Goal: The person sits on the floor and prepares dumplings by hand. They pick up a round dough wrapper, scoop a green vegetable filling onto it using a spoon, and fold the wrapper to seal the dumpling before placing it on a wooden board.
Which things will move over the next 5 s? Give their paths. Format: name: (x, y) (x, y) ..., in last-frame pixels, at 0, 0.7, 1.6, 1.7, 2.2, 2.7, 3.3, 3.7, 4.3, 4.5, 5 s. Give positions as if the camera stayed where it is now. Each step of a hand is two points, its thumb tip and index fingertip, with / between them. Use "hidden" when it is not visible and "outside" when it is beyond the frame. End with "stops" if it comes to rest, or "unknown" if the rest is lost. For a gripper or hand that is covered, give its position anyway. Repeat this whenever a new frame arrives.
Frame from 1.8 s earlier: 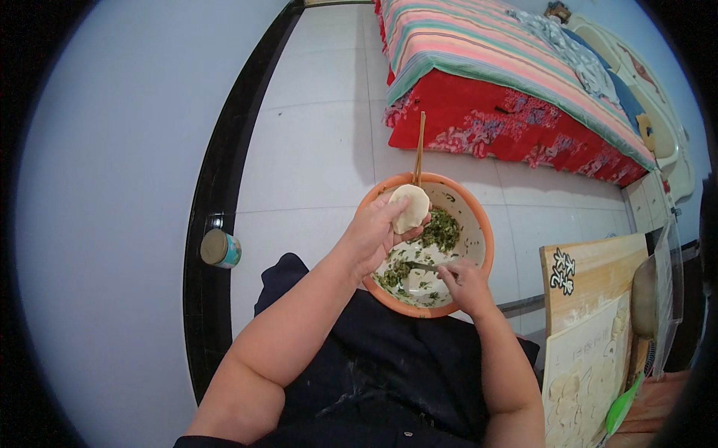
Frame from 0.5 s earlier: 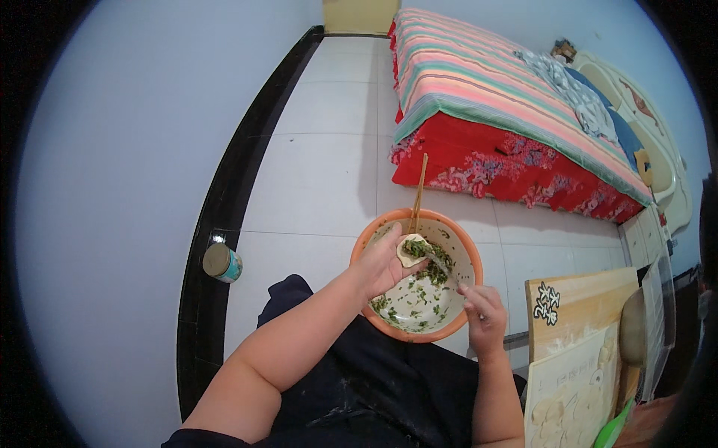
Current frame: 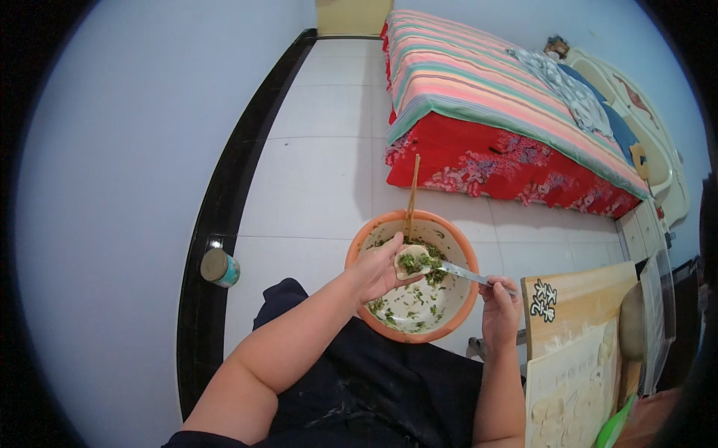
round dumpling wrapper: (412, 262) (417, 276) (414, 267) (407, 261) (408, 263) (425, 279) (429, 285) (431, 286) (437, 279) stops
flat metal filling spatula: (467, 274) (453, 279) (451, 277) (460, 266) (455, 270) (480, 291) stops
left hand: (398, 233)/(421, 245) (406, 242)/(433, 262) (401, 238)/(425, 249) (395, 234)/(416, 244) (395, 236)/(417, 246) (413, 256)/(436, 266) (430, 272)/(440, 271) (437, 296)/(440, 273) (438, 290)/(442, 266) stops
right hand: (498, 285)/(495, 278) (495, 287)/(488, 280) (494, 284)/(489, 280) (498, 281)/(493, 275) (467, 267)/(471, 263) (430, 304)/(426, 290) (438, 288)/(444, 282) (445, 288)/(447, 282) (452, 290)/(458, 281) (453, 289)/(458, 280) (453, 291)/(453, 286)

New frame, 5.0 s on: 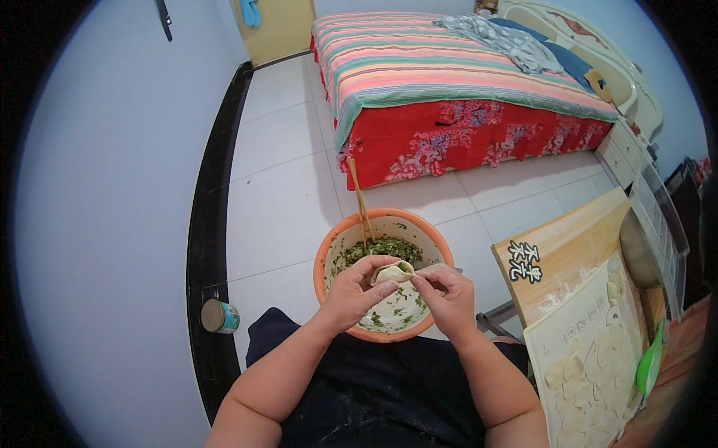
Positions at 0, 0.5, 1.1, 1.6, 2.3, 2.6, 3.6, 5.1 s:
round dumpling wrapper: (393, 274) (394, 279) (396, 286) (394, 286) (401, 286) (405, 284) (404, 281) (405, 290)
left hand: (394, 284)/(396, 260) (397, 288)/(399, 264) (402, 296)/(402, 271) (401, 296)/(397, 267) (402, 297)/(400, 284) (401, 298)/(402, 283) (406, 288)/(412, 276) (406, 287)/(416, 275)

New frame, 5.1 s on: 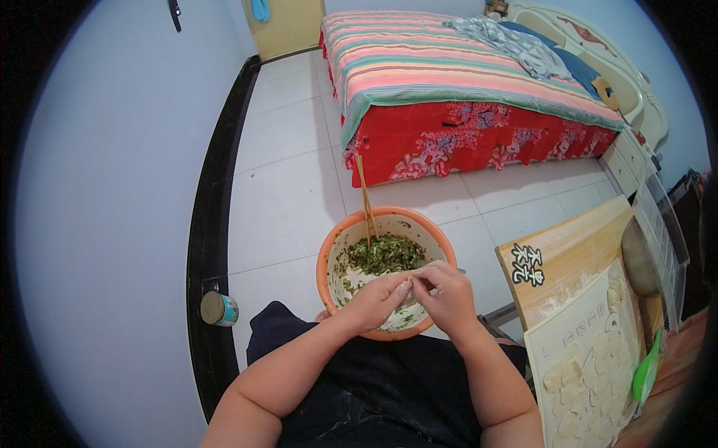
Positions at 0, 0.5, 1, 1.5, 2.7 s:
left hand: (409, 286)/(420, 274) (403, 279)/(412, 268) (404, 274)/(414, 270) (407, 278)/(413, 259) (413, 283)/(415, 259)
right hand: (416, 280)/(417, 274) (414, 279)/(417, 262) (418, 280)/(422, 255) (421, 281)/(426, 252) (423, 277)/(430, 250)

